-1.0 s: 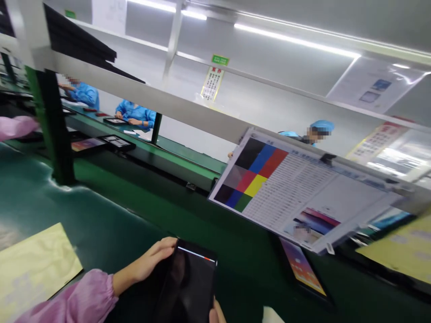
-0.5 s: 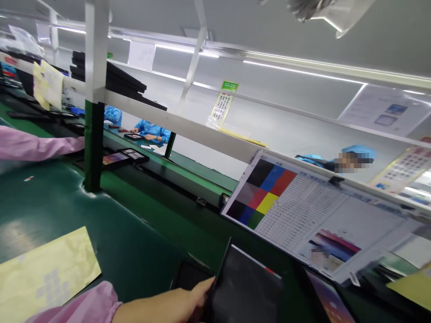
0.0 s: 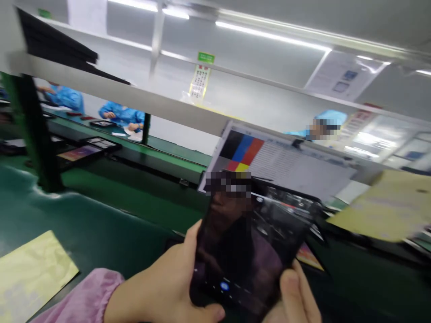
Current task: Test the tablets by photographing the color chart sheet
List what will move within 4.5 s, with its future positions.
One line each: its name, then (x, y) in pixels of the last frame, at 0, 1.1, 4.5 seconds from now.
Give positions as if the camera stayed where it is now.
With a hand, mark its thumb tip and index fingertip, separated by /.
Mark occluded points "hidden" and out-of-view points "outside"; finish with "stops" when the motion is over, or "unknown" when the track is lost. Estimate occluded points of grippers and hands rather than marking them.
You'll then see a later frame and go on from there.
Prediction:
black tablet: (248, 251) (236, 247) (172, 312)
left hand: (219, 316)/(216, 222) (206, 290)/(203, 224) (153, 290)/(154, 284)
right hand: (284, 271)/(267, 255) (282, 278)/(267, 257) (246, 293)/(256, 301)

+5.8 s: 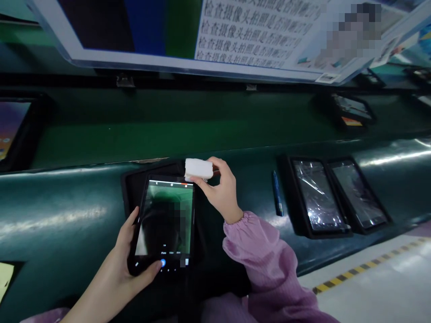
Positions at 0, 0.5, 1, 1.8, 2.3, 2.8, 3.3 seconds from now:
left hand: (157, 247)/(135, 207) (139, 256)/(134, 211) (161, 211)/(159, 191) (159, 251)/(138, 200) (158, 250)/(134, 203) (159, 250)/(133, 205) (158, 260)/(136, 206)

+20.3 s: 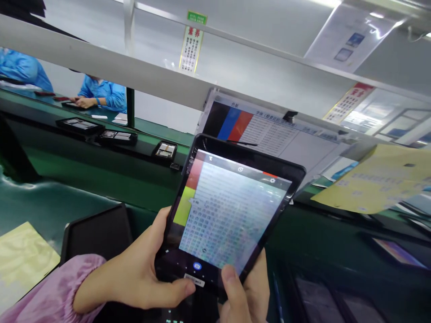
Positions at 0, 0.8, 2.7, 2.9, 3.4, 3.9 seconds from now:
left hand: (189, 279)/(190, 205) (190, 271)/(188, 208) (172, 230)/(184, 201) (174, 229)/(185, 203) (175, 226)/(186, 203) (172, 227)/(184, 201)
right hand: (232, 253)/(246, 226) (228, 256)/(245, 231) (228, 262)/(246, 227) (228, 263)/(246, 229) (227, 260)/(244, 228) (225, 262)/(247, 228)

